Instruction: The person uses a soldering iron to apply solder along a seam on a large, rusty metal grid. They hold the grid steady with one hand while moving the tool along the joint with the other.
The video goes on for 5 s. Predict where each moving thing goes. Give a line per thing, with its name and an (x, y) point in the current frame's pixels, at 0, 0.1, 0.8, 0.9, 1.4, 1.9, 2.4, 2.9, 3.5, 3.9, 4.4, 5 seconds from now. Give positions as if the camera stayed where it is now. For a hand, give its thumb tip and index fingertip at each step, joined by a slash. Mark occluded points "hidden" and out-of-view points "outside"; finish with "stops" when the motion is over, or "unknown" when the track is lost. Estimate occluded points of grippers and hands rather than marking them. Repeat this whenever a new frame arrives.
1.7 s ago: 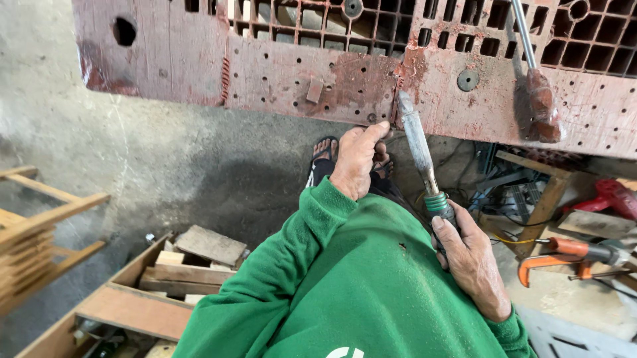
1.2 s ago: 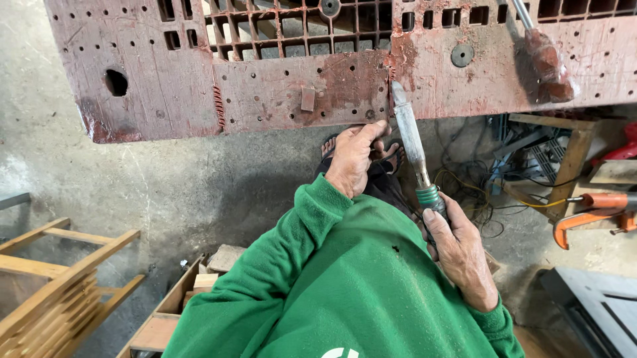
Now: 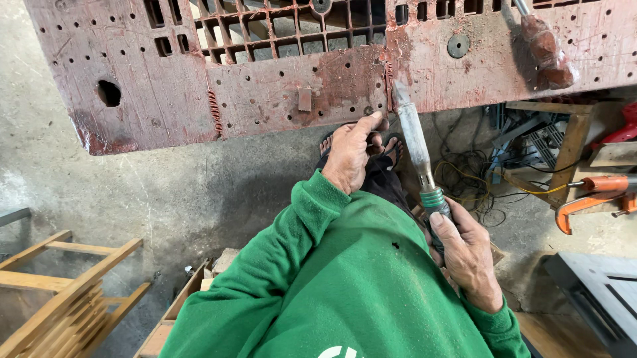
soldering iron with green handle: (424, 171) (422, 172) (432, 166) (435, 162) (457, 151) (462, 145) (464, 142) (466, 145) (462, 156) (455, 167) (442, 165) (440, 156)
left hand: (375, 116)/(383, 124) (375, 116)/(384, 124) (373, 117)/(381, 125) (374, 118)/(381, 125) (386, 116)/(389, 125) (388, 114)/(389, 123) (390, 112)/(392, 122) (387, 111)/(394, 122) (390, 110)/(399, 124) (395, 116)/(404, 129) (396, 136)/(386, 133) (374, 75)/(381, 15)
right hand: (436, 216)/(429, 198) (433, 216)/(426, 199) (449, 208)/(444, 188) (455, 206)/(449, 187) (483, 193)/(475, 173) (490, 185)/(481, 165) (491, 183)/(482, 162) (496, 186)/(486, 168) (491, 200)/(479, 183) (475, 211)/(468, 193) (456, 209)/(449, 192) (451, 198)/(446, 181)

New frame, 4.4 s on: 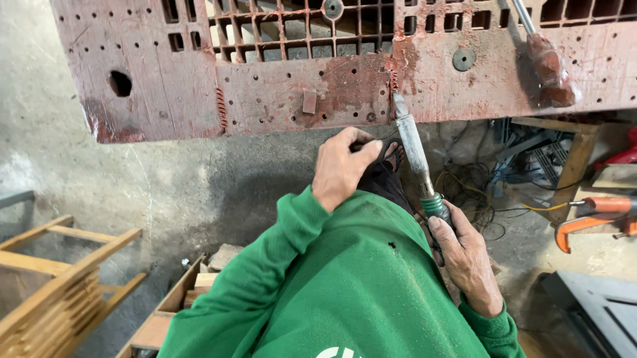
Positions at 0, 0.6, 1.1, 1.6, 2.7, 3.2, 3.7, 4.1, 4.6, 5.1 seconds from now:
soldering iron with green handle: (424, 176) (421, 167) (422, 163) (421, 164) (418, 174) (417, 175) (424, 169) (424, 164) (411, 168) (412, 179)
left hand: (376, 145)/(369, 142) (358, 83)/(362, 25) (353, 88)/(360, 28) (355, 90)/(361, 28) unknown
right hand: (434, 221)/(431, 203) (429, 210)/(427, 192) (428, 207)/(427, 190) (431, 210)/(430, 193) (424, 217)/(419, 202) (428, 215)/(418, 205) (439, 210)/(429, 199) (442, 204)/(433, 190) (419, 210)/(418, 195) (415, 222)/(417, 206)

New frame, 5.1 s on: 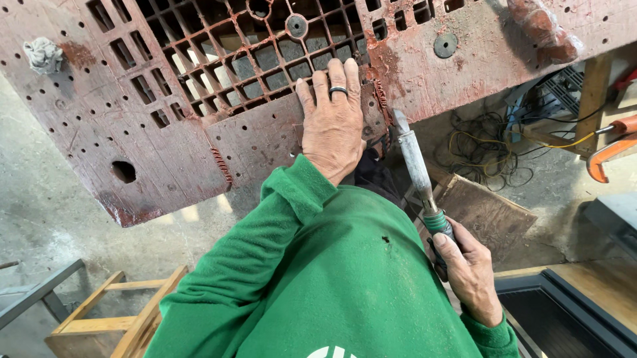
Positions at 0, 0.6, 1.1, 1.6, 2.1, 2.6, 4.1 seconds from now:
soldering iron with green handle: (424, 193) (421, 192) (430, 189) (430, 187) (428, 193) (426, 196) (438, 194)
left hand: (360, 136)/(344, 59) (359, 136)/(347, 57) (364, 135)/(351, 57) (363, 136)/(352, 57) (364, 137)/(352, 57) (364, 137)/(351, 57) (372, 179)/(376, 176)
right hand: (437, 237)/(437, 217) (435, 237)/(435, 217) (445, 229)/(448, 206) (446, 226)/(451, 203) (441, 235)/(444, 213) (440, 240)/(444, 219) (463, 234)/(458, 215)

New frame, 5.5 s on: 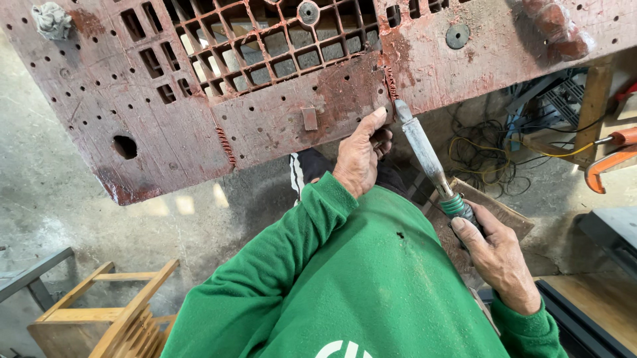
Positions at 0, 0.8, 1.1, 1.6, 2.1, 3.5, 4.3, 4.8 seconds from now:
soldering iron with green handle: (439, 180) (438, 186) (438, 185) (437, 190) (429, 189) (438, 199) (424, 197) (420, 196)
right hand: (456, 221)/(455, 205) (455, 227)/(454, 209) (456, 227)/(456, 210) (453, 234)/(458, 215) (440, 236)/(451, 216) (454, 241)/(456, 224) (434, 241)/(446, 221) (427, 240)/(443, 219)

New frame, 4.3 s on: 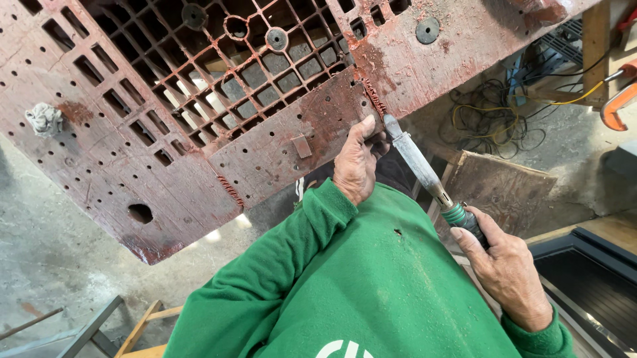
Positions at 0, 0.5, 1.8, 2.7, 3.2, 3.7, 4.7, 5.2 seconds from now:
soldering iron with green handle: (437, 191) (433, 191) (463, 186) (459, 190) (450, 189) (445, 190) (423, 166) (426, 171)
left hand: (366, 121)/(375, 123) (366, 122)/(372, 123) (379, 131)/(381, 128) (379, 130)/(383, 128) (366, 127)/(376, 125) (351, 122)/(371, 120) (331, 181)/(339, 174) (253, 76)/(242, 73)
right hand: (457, 232)/(464, 209) (450, 232)/(461, 208) (490, 223)/(485, 208) (487, 226)/(482, 211) (477, 226)/(473, 211) (470, 229)/(471, 207) (441, 208)/(450, 180) (434, 211)/(448, 185)

